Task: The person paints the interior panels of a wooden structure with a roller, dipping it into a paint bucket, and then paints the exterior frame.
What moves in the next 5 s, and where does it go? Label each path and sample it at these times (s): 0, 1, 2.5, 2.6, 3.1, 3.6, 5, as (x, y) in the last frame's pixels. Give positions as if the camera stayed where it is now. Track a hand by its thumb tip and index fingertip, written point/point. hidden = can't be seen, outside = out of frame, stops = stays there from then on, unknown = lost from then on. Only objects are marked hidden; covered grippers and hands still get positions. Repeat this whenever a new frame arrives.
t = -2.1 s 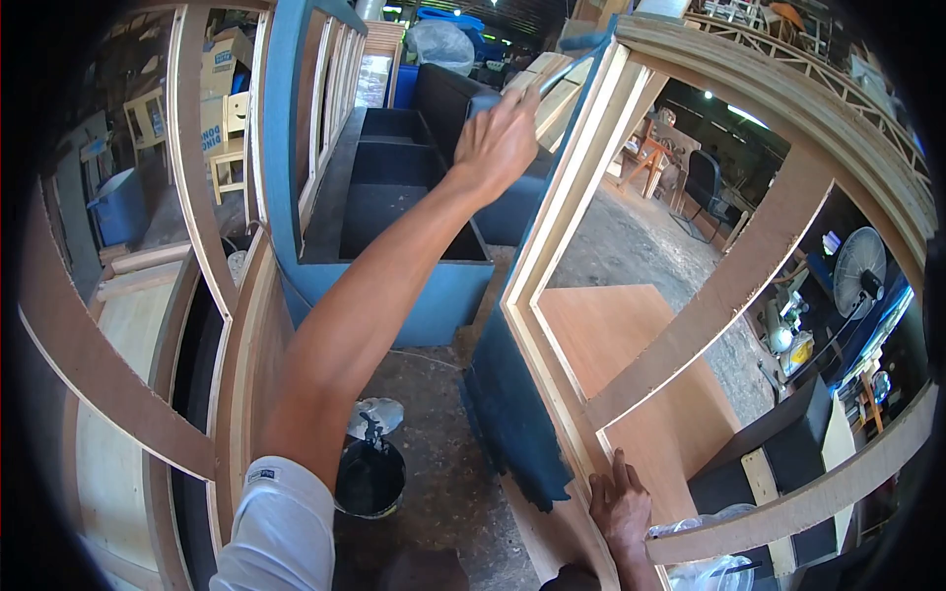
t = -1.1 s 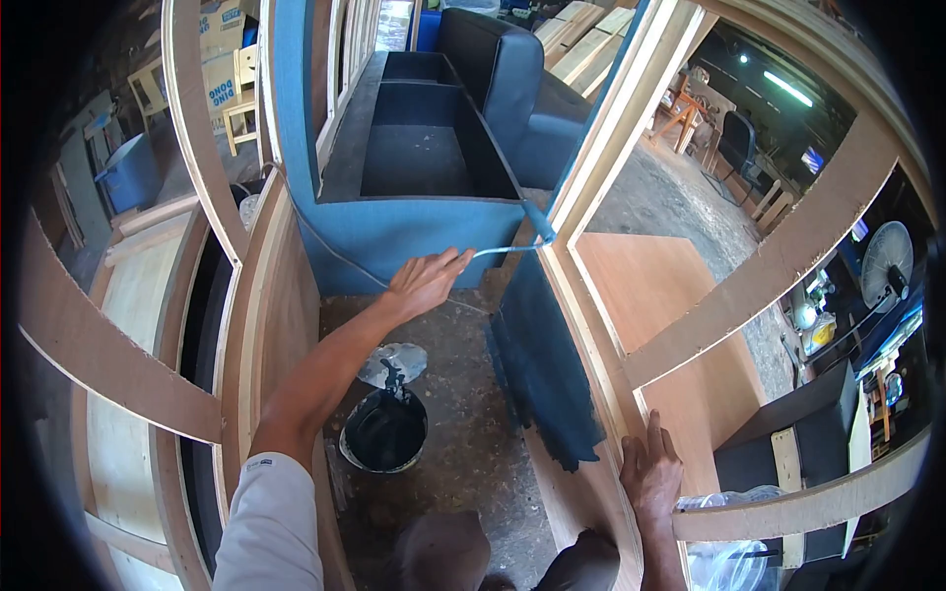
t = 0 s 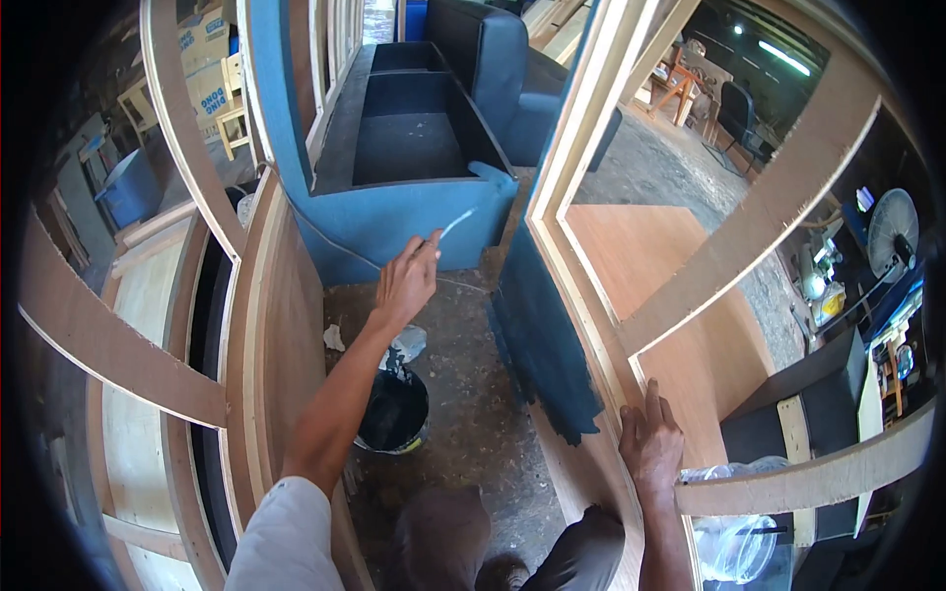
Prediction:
small paint roller with red and yellow handle: (461, 219) (562, 358) hidden hidden (405, 387) (409, 394) (413, 406)
left hand: (438, 257)/(444, 236) (559, 429)/(553, 410) (542, 517)/(548, 512) (617, 529)/(624, 525) (651, 575)/(657, 570) (645, 559)/(650, 552) (420, 521)/(408, 517)
right hand: (630, 410)/(656, 379) (543, 447)/(554, 434) (420, 431)/(423, 434) (422, 429)/(424, 430) (401, 431)/(401, 413) (410, 445)/(410, 429) (447, 443)/(443, 431)

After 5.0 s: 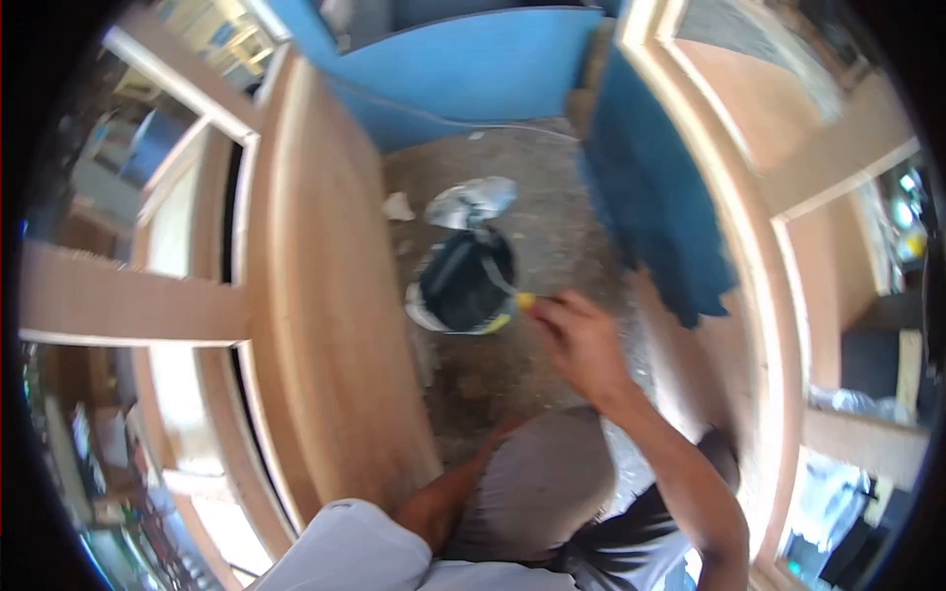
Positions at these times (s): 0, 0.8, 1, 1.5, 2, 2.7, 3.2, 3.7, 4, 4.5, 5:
small paint roller with red and yellow handle: (495, 275) (635, 308) (658, 302) (646, 368) (681, 484) (693, 484) (706, 457) (710, 418) (705, 379) (710, 414) (710, 510)
left hand: (502, 424)/(489, 419) (565, 410)/(553, 403) (557, 422)/(548, 415) (534, 404)/(524, 387) (543, 382)/(540, 369) (536, 400)/(533, 393) (532, 404)/(532, 396) (532, 403)/(532, 394) (534, 397)/(535, 388) (531, 400)/(534, 389) (531, 407)/(535, 393)
right hand: (542, 324)/(537, 307) (720, 386)/(696, 370) (740, 403)/(709, 379) (673, 445)/(667, 415) (660, 547)/(662, 529) (673, 546)/(673, 527) (689, 527)/(685, 507) (703, 492)/(697, 470) (706, 448)/(698, 428) (706, 487)/(698, 462) (688, 579)/(687, 557)

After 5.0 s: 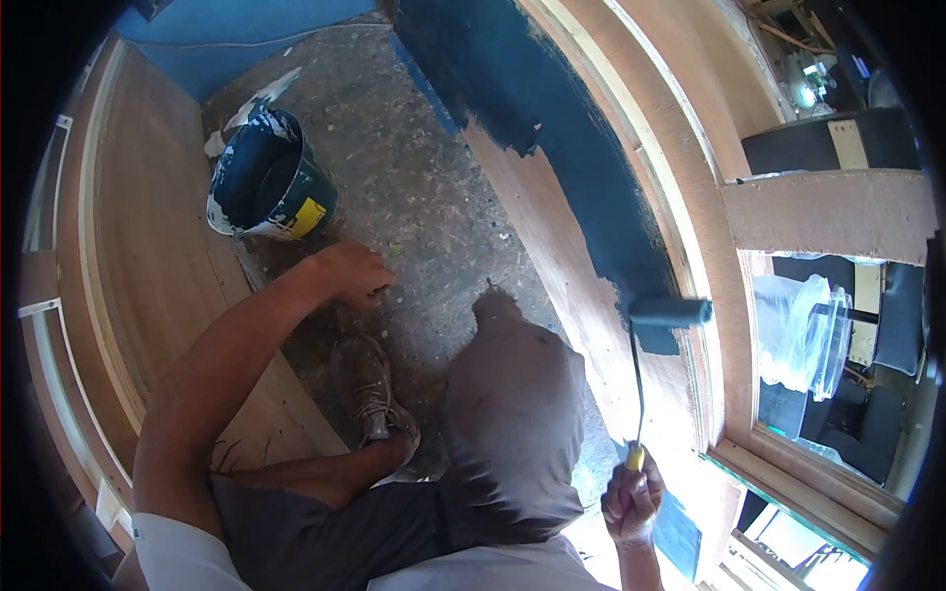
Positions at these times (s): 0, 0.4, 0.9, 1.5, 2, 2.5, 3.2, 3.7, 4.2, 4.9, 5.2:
small paint roller with red and yellow handle: (639, 377) (637, 365) (609, 291) (585, 212) (537, 113) (634, 332) (569, 293) (548, 238) (598, 360) (619, 350) (627, 377)
right hand: (641, 473)/(629, 444) (640, 466)/(631, 434) (635, 400)/(615, 368) (631, 317)/(603, 289) (595, 195)/(561, 176) (645, 433)/(629, 400) (586, 376)/(574, 353) (573, 324)/(562, 304) (609, 442)/(596, 415) (634, 447)/(620, 415) (633, 461)/(612, 435)

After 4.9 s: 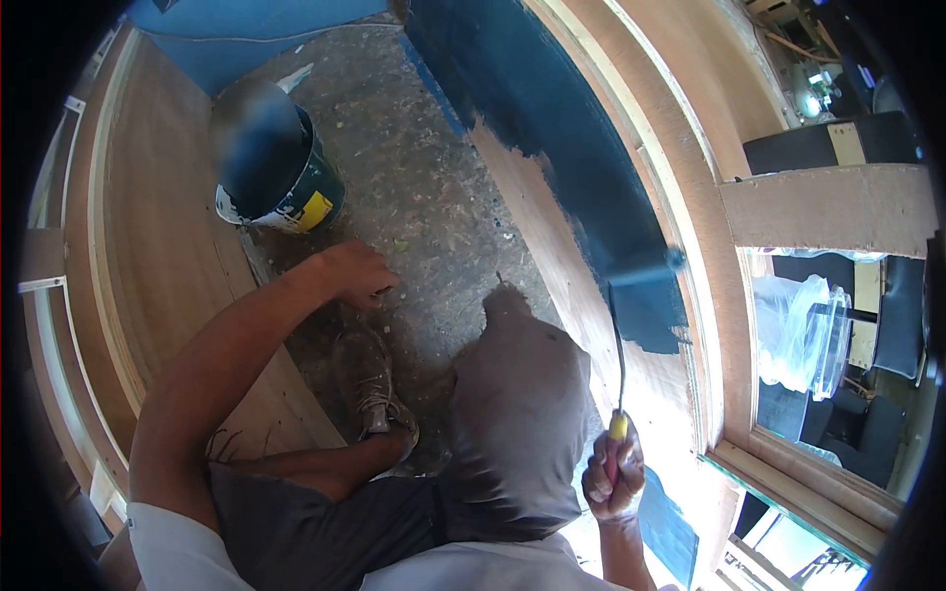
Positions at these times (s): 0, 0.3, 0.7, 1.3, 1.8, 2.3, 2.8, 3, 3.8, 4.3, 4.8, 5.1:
small paint roller with red and yellow handle: (619, 349) (627, 376) (569, 310) (597, 313) (598, 308) (575, 254) (565, 227) (602, 313) (553, 213) (605, 328) (639, 394) (638, 392)
right hand: (632, 446)/(619, 413) (631, 461)/(611, 434) (570, 409)/(574, 382) (586, 409)/(600, 378) (586, 397)/(598, 372) (578, 340)/(586, 312) (569, 316)/(582, 285) (595, 405)/(604, 375) (555, 300)/(571, 266) (598, 417)/(609, 391) (638, 482)/(618, 451) (635, 479)/(619, 450)

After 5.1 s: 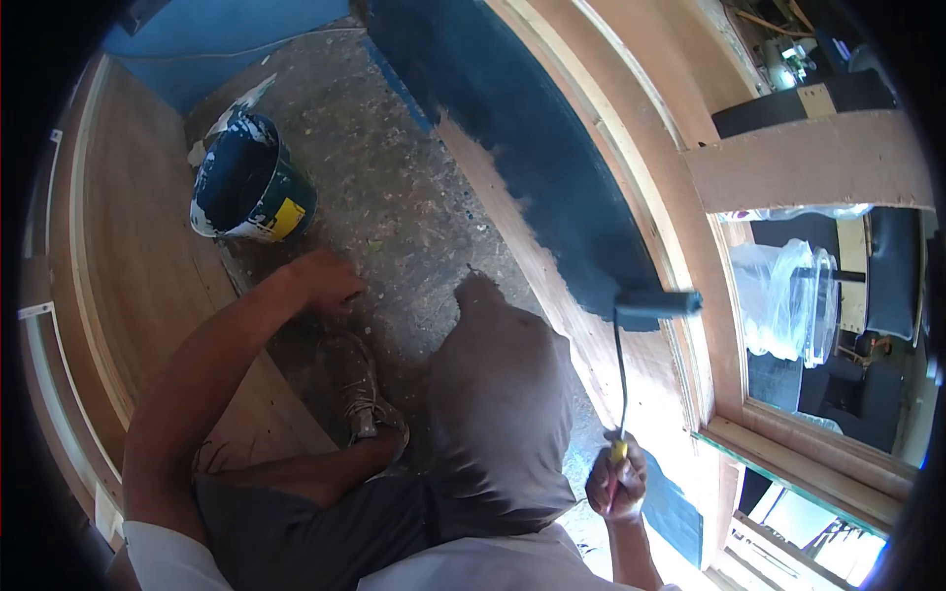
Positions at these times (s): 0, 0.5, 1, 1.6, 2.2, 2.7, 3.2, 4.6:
small paint roller with red and yellow handle: (622, 372) (582, 280) (501, 148) (486, 123) (462, 76) (572, 225) (555, 275) (225, 170)
left hand: (342, 309)/(347, 295) (341, 307)/(344, 293) (339, 306)/(343, 295) (343, 303)/(346, 289) (345, 299)/(347, 287) (340, 301)/(345, 288) (343, 306)/(349, 294) (397, 295)/(406, 282)
right hand: (627, 462)/(608, 433) (606, 383)/(581, 353) (541, 210)/(510, 199) (531, 182)/(496, 173) (510, 126)/(471, 118) (617, 318)/(574, 290) (599, 374)/(576, 352) (253, 158)/(255, 147)

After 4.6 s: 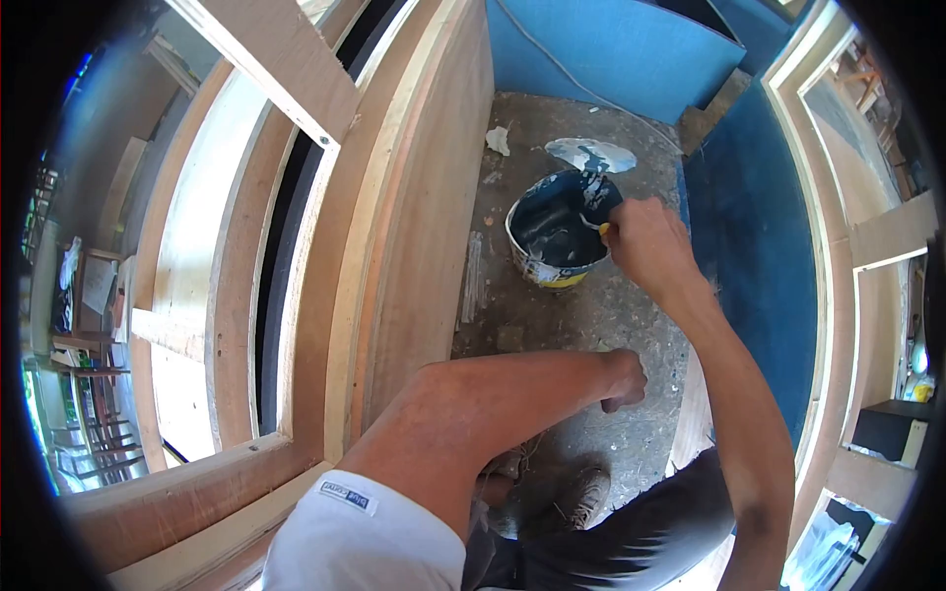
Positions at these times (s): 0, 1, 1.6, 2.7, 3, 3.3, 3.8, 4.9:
small paint roller with red and yellow handle: (585, 219) (591, 224) (594, 227) (604, 229) (641, 244) (634, 275) (667, 301) (655, 487)
left hand: (604, 403)/(613, 397) (600, 415)/(609, 406) (599, 407)/(602, 402) (590, 403)/(594, 397) (582, 407)/(586, 402) (575, 410)/(578, 401) (571, 409)/(572, 402) (544, 412)/(551, 402)
right hand: (619, 238)/(624, 229) (628, 246)/(633, 243) (626, 256)/(629, 253) (649, 281)/(648, 274) (688, 311)/(691, 291) (691, 344)/(671, 336) (709, 386)/(677, 370) (629, 537)/(622, 528)

